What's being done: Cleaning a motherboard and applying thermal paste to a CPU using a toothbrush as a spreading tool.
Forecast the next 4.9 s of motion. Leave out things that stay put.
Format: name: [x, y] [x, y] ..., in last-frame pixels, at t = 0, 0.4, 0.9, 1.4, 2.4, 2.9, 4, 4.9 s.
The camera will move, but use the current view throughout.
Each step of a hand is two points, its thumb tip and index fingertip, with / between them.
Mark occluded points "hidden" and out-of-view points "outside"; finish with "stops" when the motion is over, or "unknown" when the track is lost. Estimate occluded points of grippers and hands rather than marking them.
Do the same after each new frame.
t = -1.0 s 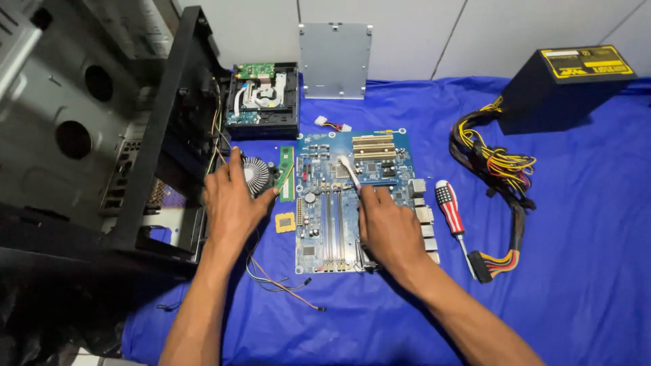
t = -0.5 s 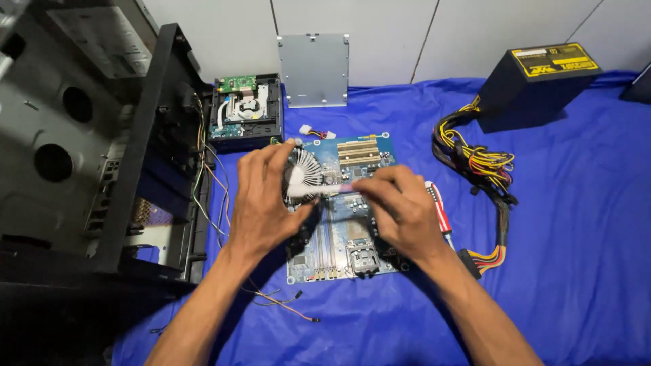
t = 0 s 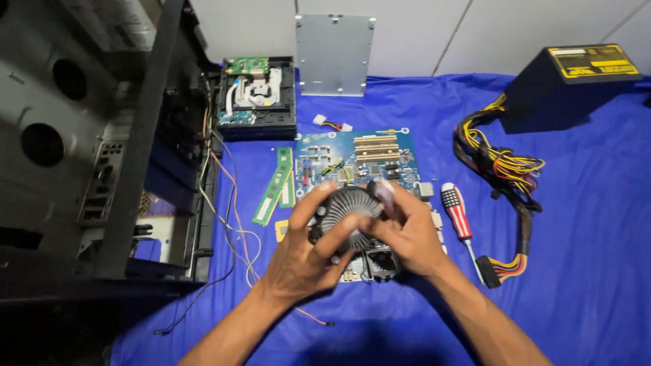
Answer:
round finned CPU heatsink with fan: [348, 217] [323, 207] [323, 206] [305, 194] [318, 203] [325, 203] [335, 210] [330, 208]
white and pink toothbrush: [384, 194] [364, 195] [348, 199] [345, 198] [365, 199] [353, 215] [359, 206] [365, 202]
left hand: [355, 243]/[357, 218] [346, 236]/[301, 172] [340, 234]/[301, 178] [329, 220]/[277, 168] [335, 234]/[301, 172] [338, 237]/[314, 181] [345, 240]/[326, 180] [338, 238]/[321, 185]
right hand: [360, 221]/[361, 191] [370, 210]/[379, 167] [365, 209]/[353, 198] [358, 216]/[351, 202] [385, 200]/[380, 192] [372, 211]/[368, 204] [378, 204]/[374, 198] [384, 201]/[380, 194]

